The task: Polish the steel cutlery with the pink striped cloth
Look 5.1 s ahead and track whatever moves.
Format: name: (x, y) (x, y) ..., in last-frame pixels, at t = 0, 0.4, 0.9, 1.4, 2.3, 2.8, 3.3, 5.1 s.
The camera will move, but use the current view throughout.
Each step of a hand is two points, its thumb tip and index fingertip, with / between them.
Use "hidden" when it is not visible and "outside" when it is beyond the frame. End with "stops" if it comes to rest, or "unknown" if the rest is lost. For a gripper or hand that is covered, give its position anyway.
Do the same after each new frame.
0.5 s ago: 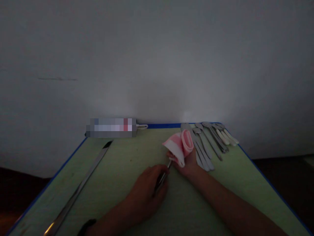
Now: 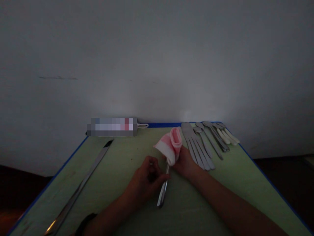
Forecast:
pink striped cloth: (178, 143) (178, 141) (169, 143) (165, 146) (168, 148) (163, 155) hidden (201, 127)
steel table knife: (167, 172) (172, 166) (166, 167) (166, 161) (172, 170) (167, 175) (175, 164) (181, 155)
left hand: (167, 176)/(159, 171) (167, 188)/(166, 186) (164, 179)/(160, 183) (164, 176)/(160, 179) (168, 193)/(166, 195) (165, 189)/(165, 185) (164, 190)/(164, 193) (163, 170)/(155, 199)

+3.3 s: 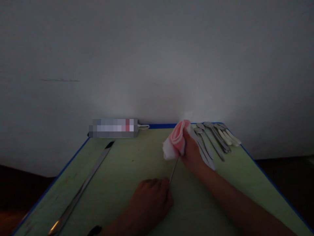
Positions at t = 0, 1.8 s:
steel table knife: (176, 165) (182, 156)
left hand: (165, 191)/(165, 193) (164, 171)/(156, 200)

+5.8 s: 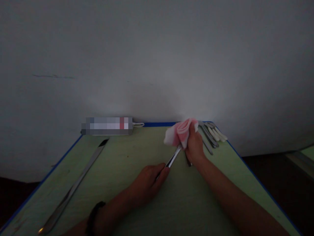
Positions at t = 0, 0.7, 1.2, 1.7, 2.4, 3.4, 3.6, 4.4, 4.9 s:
pink striped cloth: hidden hidden (162, 141) (166, 144) (168, 144) (165, 147) (165, 147) (157, 143) (159, 144)
steel table knife: (176, 153) (172, 155) (158, 135) (159, 140) (156, 141) (156, 139) (157, 140) (166, 143) (167, 146)
left hand: (170, 169)/(166, 180) (168, 167)/(165, 179) (156, 152)/(157, 159) (157, 152)/(157, 159) (155, 152)/(154, 143) (155, 152)/(157, 146) (155, 153)/(157, 146) (161, 161)/(161, 159) (162, 162)/(161, 162)

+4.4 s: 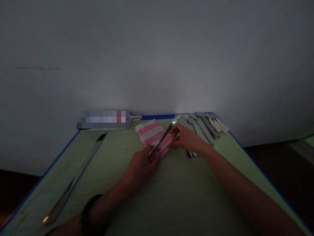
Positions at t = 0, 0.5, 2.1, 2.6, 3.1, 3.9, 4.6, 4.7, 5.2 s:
pink striped cloth: (155, 136) (157, 137) (177, 127) (167, 128) (163, 138) (156, 154) (169, 134) (166, 137) (163, 148)
steel table knife: (165, 136) (165, 138) (161, 130) (163, 143) (174, 140) (142, 123) (188, 126) (190, 130) (183, 137)
left hand: (160, 153)/(159, 152) (161, 155)/(159, 155) (155, 147)/(157, 142) (160, 156)/(163, 152) (163, 159)/(166, 162) (137, 140)/(141, 147) (182, 147)/(183, 151) (175, 155)/(177, 153) (171, 118)/(168, 120)
right hand: (169, 146)/(170, 134) (175, 141)/(176, 134) (182, 118)/(173, 122) (174, 122)/(168, 123) unknown

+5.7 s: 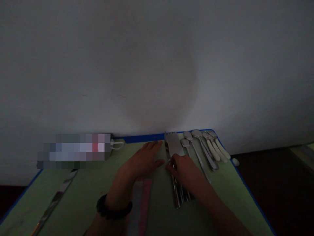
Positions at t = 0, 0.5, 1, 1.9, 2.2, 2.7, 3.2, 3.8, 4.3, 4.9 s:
pink striped cloth: (140, 205) (140, 205) (140, 205) (140, 205) (140, 205) (140, 205) (140, 205) (140, 205) (140, 205) (119, 198)
steel table knife: (172, 170) (172, 171) (171, 170) (172, 170) (171, 170) (171, 169) (171, 169) (171, 169) (169, 178) (169, 178)
steel table knife: (57, 198) (57, 198) (57, 198) (57, 198) (57, 198) (57, 198) (57, 198) (57, 198) (57, 198) (79, 194)
left hand: (162, 160)/(162, 142) (167, 161)/(166, 142) (170, 161)/(168, 142) (172, 158)/(172, 143) (173, 158)/(176, 145) (173, 157)/(177, 146) unknown
right hand: (169, 167)/(171, 165) (170, 166)/(173, 165) (175, 166)/(179, 162) (181, 177)/(181, 154) (178, 177)/(180, 152) (177, 174)/(181, 150) (177, 171)/(182, 149) (182, 165)/(184, 149) (158, 187)/(158, 162) (118, 192)/(127, 179)

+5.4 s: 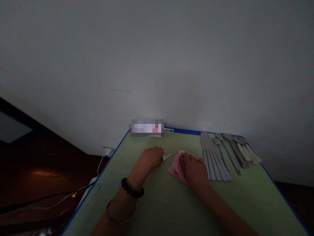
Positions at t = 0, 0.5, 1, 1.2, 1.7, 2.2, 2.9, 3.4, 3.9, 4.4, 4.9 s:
pink striped cloth: (178, 167) (183, 170) (192, 170) (192, 170) (192, 170) (192, 170) (190, 170) (189, 158) (198, 140) (195, 143) (177, 137)
steel table knife: (162, 159) (167, 162) (173, 166) (181, 167) (197, 151) (191, 143) (172, 144) (171, 133) (172, 123) (173, 119) (153, 115)
left hand: (161, 160)/(162, 158) (168, 156)/(170, 152) (185, 154)/(181, 158) (194, 156)/(189, 159) (195, 148)/(188, 167) (186, 144)/(178, 155) (173, 144)/(169, 151) (174, 134)/(171, 143) (176, 123)/(178, 133) (189, 137)/(177, 136) (177, 123)/(171, 121)
right hand: (183, 160)/(183, 158) (188, 163)/(190, 163) (196, 142)/(195, 137) (196, 140)/(196, 146) (220, 123)/(215, 130) (212, 122)/(205, 129) (192, 162)/(188, 157) (199, 141)/(194, 140) (210, 125)/(207, 126) (205, 121)/(202, 123) (195, 152)/(190, 143)

